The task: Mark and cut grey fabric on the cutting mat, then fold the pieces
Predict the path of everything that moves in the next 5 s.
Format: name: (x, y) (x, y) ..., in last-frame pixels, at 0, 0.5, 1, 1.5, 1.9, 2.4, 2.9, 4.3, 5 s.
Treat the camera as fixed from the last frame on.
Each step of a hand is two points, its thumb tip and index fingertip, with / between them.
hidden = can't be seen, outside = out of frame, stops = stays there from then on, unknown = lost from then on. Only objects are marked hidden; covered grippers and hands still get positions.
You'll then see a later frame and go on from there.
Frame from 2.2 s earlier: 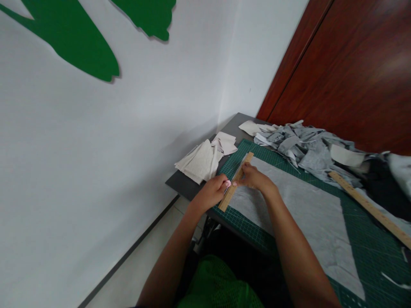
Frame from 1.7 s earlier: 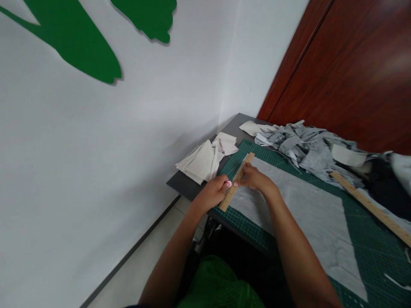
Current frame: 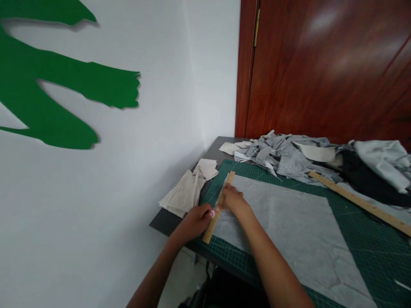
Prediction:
pink tailor's chalk: (212, 213) (223, 165) (227, 172) (228, 173) (228, 172) (226, 173) (223, 179) (208, 212) (208, 212)
left hand: (214, 211)/(213, 217) (223, 165)/(224, 165) (227, 171)/(230, 172) (229, 171)/(231, 174) (228, 171)/(229, 176) (227, 173)/(228, 177) (225, 177)/(225, 182) (206, 211)/(210, 210) (205, 211)/(210, 208)
right hand: (219, 210)/(219, 196) (219, 210)/(218, 191) (220, 210)/(221, 186) (221, 209)/(220, 186) (220, 210)/(220, 187) (219, 209)/(219, 192) (220, 205)/(219, 186) (220, 209)/(224, 194) (213, 215)/(220, 209)

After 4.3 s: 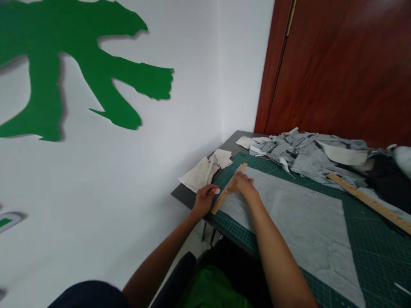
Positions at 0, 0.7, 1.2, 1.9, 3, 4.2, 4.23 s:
short wooden ruler: (230, 187) (233, 192) (230, 191) (247, 194) (356, 216) (360, 214) (360, 214)
pink tailor's chalk: (216, 191) (215, 189) (226, 193) (247, 217) outside outside outside
left hand: (214, 190)/(218, 190) (214, 189)/(218, 188) (224, 193)/(229, 194) (244, 212)/(248, 208) (267, 262)/(275, 229) (275, 235)/(270, 231) (275, 235)/(270, 231)
right hand: (227, 191)/(233, 180) (220, 194)/(227, 190) (209, 227)/(221, 201) (246, 222)/(255, 214) outside outside outside

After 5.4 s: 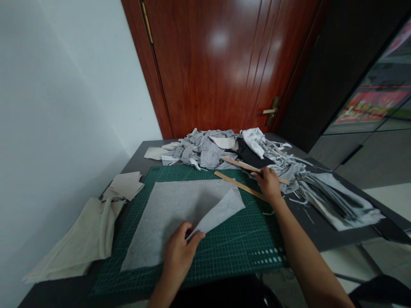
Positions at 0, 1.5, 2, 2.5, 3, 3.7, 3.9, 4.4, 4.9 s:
grey fabric rectangle: (183, 214) (194, 214) (186, 230) (182, 233) (178, 232) (182, 231) stops
long wooden ruler: (255, 170) (270, 194) stops
black tailor's scissors: hidden (233, 181) (236, 175) (251, 201) (293, 307) outside outside outside outside
left hand: (199, 230)/(195, 230) (209, 252)/(222, 236) (219, 261)/(219, 240) (234, 257)/(240, 239) (230, 262)/(235, 247) (238, 261)/(246, 257) (241, 263)/(247, 260) stops
right hand: (256, 171)/(259, 174) (240, 178)/(242, 183) (248, 169)/(241, 176) (263, 215)/(261, 213) outside outside outside outside outside

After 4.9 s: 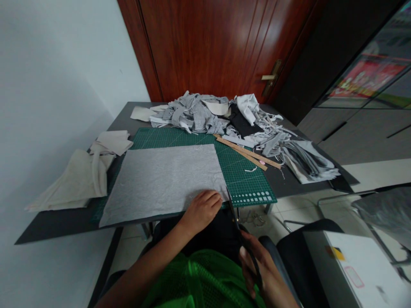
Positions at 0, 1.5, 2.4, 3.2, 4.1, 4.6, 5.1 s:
black tailor's scissors: (240, 231) (240, 233) (238, 226) (235, 220) (235, 221) (235, 222) (237, 225)
right hand: (241, 246)/(235, 233) (242, 252)/(237, 233) (240, 239)/(236, 230) (235, 235)/(235, 222) (235, 240)/(236, 224) (235, 239)/(235, 224) (239, 238)/(235, 228)

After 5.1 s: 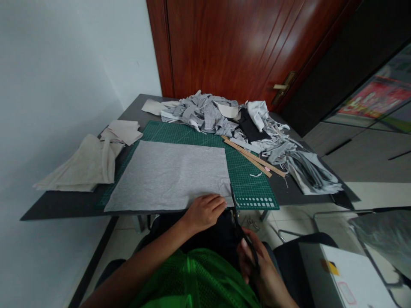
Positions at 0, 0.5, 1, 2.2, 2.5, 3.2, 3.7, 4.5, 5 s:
black tailor's scissors: (240, 227) (236, 214) (236, 215) (237, 219) (237, 220) (238, 214) stops
left hand: (221, 206)/(225, 206) (222, 208)/(226, 207) (223, 208)/(226, 207) (223, 207)/(227, 200) (219, 201)/(219, 192) (223, 205)/(225, 202) stops
right hand: (242, 239)/(236, 230) (235, 222)/(235, 216) (235, 225)/(234, 217) (235, 226)/(235, 218) (241, 233)/(238, 225) (238, 221)/(235, 215) (235, 221)/(234, 215) (233, 224)/(234, 215) (234, 224)/(234, 216)

